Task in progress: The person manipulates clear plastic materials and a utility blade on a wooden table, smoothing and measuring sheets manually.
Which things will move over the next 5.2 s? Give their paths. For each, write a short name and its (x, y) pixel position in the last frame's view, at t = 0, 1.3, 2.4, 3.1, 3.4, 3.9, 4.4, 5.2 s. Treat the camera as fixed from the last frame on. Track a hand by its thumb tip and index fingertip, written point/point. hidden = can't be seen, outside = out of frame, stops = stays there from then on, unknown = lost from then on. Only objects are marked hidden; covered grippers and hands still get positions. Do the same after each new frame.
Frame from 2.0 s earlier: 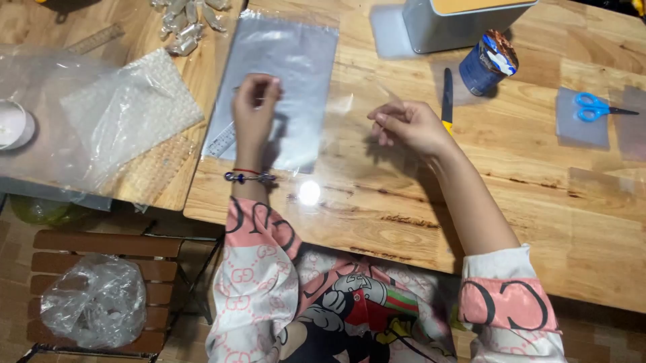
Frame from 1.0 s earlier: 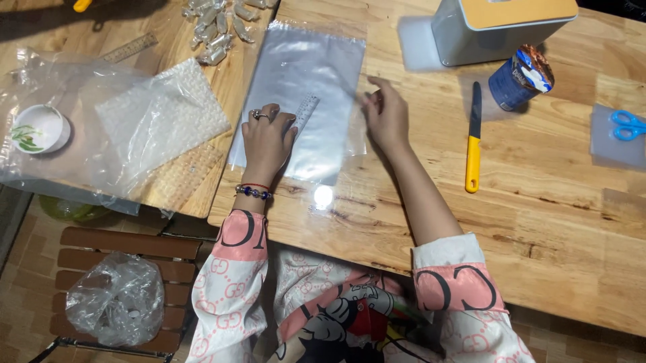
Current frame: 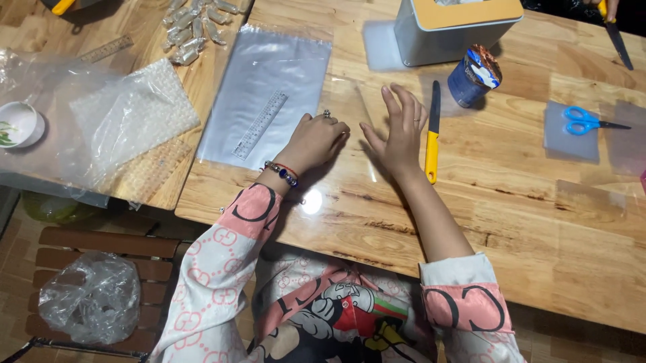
clear plastic sheet: (348, 131) (376, 151) (376, 156) (390, 163) (392, 197) (385, 215) (378, 212) (424, 199)
left hand: (347, 136)/(344, 135) (388, 156)/(370, 126) (381, 132)/(380, 110) (382, 133)/(387, 91) (363, 103)/(364, 83) (249, 301)/(256, 297) (260, 242)/(263, 251) (369, 214)/(377, 187)
right hand: (363, 122)/(383, 89) (411, 144)/(418, 139) (470, 135)/(429, 119) (442, 160)/(449, 161) (448, 199)/(451, 188) (417, 188)/(420, 180) (425, 176)/(427, 172) (467, 162)/(469, 152)

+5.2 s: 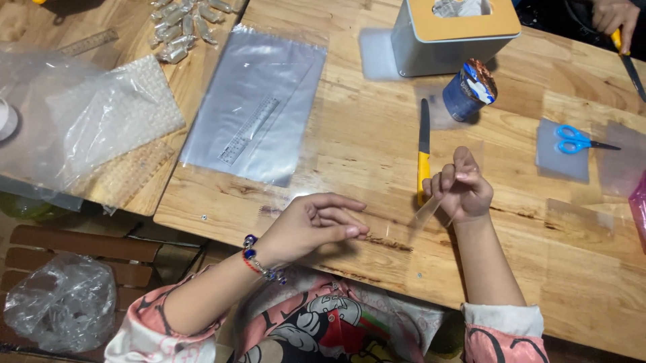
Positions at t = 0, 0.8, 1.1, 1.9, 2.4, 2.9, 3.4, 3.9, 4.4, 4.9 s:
clear plastic sheet: (414, 217) (399, 223) (399, 222) (404, 222) (409, 219) (416, 205) (407, 165) (422, 150) (410, 152) (377, 140)
left hand: (357, 233)/(366, 204) (308, 290)/(317, 279) (309, 294)/(314, 278) (224, 285)/(238, 273) (228, 288)/(213, 276) (332, 232)/(339, 189) (374, 139)/(381, 136) (367, 130)/(383, 116) (361, 125)/(379, 106) (360, 123)/(376, 100)
right hand: (459, 178)/(462, 168) (446, 176)/(446, 167) (446, 175)/(445, 165) (444, 175)/(443, 169) (445, 174)/(443, 164) (447, 181)/(450, 170) (447, 155)/(452, 152) (470, 149)/(468, 144) (449, 157)/(461, 146) (436, 161)/(418, 168)

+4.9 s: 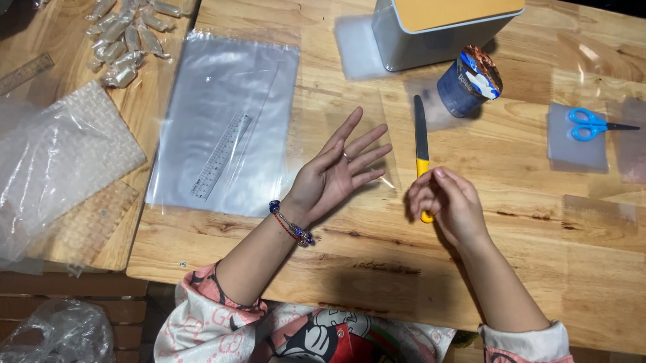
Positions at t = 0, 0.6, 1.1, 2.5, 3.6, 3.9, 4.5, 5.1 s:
clear plastic sheet: (368, 156) (400, 178) (409, 164) (410, 162) (406, 164) (405, 165) (382, 224) (390, 251)
left hand: (346, 143)/(362, 111) (391, 197)/(404, 160) (390, 186)/(395, 177) (382, 175)/(387, 169) (381, 174)/(384, 168) (382, 174)/(386, 169) (333, 144)/(360, 142) (384, 235)/(380, 239)
right hand: (438, 172)/(417, 180) (417, 190)/(418, 170) (421, 185)/(432, 167) (448, 169)/(431, 169) (448, 170)/(433, 169) (448, 170)/(433, 169) (414, 213)/(405, 219) (389, 245)/(382, 253)

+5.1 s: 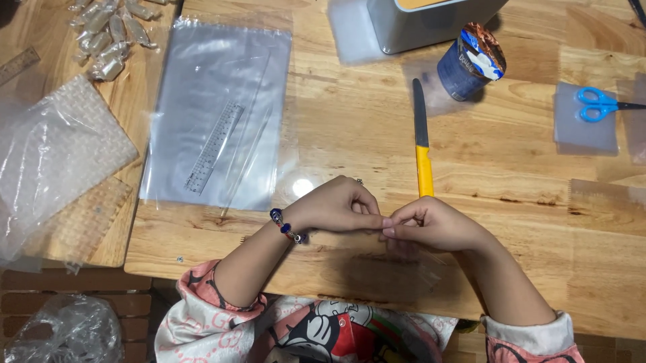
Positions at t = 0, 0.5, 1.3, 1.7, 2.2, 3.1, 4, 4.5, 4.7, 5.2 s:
clear plastic sheet: (389, 242) (382, 241) (362, 225) (355, 211) (358, 202) (378, 168) (392, 188) (395, 179) stops
left hand: (382, 227)/(377, 231) (373, 222)/(368, 224) (355, 203)/(345, 208) (335, 187)/(328, 193) (336, 167)/(326, 174) (281, 103)/(356, 127) (380, 197)/(397, 180) (376, 177)/(383, 172) (375, 177)/(387, 171) (375, 179)/(388, 165)
right hand: (387, 235)/(380, 244) (386, 233)/(379, 241) (391, 224)/(391, 239) (400, 218)/(401, 233) (402, 204)/(403, 219) (431, 177)/(422, 188) (410, 185)/(391, 167) (422, 166)/(422, 164) (421, 168)/(426, 165) (442, 159)/(428, 167)

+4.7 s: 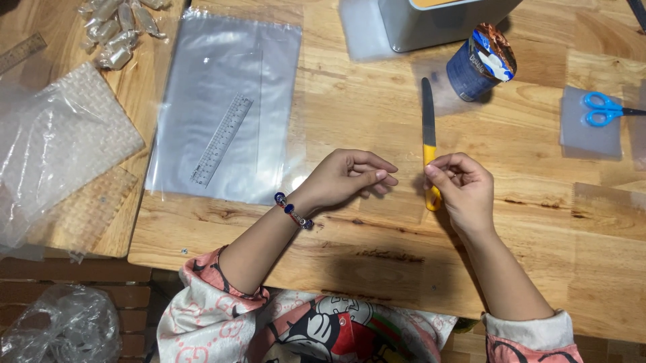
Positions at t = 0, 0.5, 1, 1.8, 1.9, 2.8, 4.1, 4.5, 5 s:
clear plastic sheet: (404, 176) (404, 172) (404, 173) (394, 228) (389, 238) (385, 244) (368, 241) (357, 235) (356, 229)
left hand: (385, 174)/(396, 168) (384, 175)/(397, 162) (385, 175)/(398, 162) (369, 161)/(385, 187) (391, 205)/(386, 218) (390, 231)/(379, 241) (356, 219)/(337, 227) (339, 207)/(324, 217) (326, 199)/(309, 208)
right hand: (429, 166)/(433, 163) (451, 157)/(436, 165) (453, 157)/(438, 163) (401, 223)/(403, 238) (396, 228)/(402, 243) (389, 239)/(391, 249) (394, 241)/(401, 250) (395, 240)/(406, 250) (397, 237)/(409, 247)

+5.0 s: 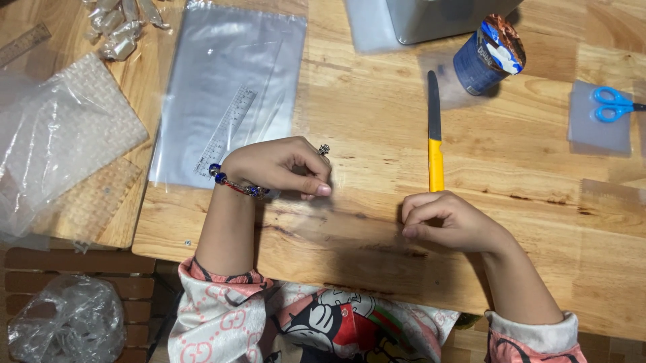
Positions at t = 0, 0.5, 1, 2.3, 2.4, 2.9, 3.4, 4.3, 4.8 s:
clear plastic sheet: (358, 224) (358, 217) (356, 187) (353, 183) (359, 179) (357, 171) stops
yellow-handled knife: (435, 139) (435, 139) (435, 139) (435, 139) (435, 139) (435, 139) (431, 141) (455, 262) (440, 250)
left hand: (329, 192)/(311, 202) (326, 184)/(308, 195) (337, 141)/(328, 151) (356, 132)/(345, 129) (371, 147)/(364, 139) (395, 196)/(390, 149) stops
right hand: (400, 232)/(411, 242) (402, 226)/(415, 239) (403, 194)/(412, 213) (406, 197)/(417, 214) (405, 196)/(417, 212) (407, 193)/(423, 210) (444, 176)/(452, 153) (462, 276)/(461, 256) (445, 262)/(442, 242)

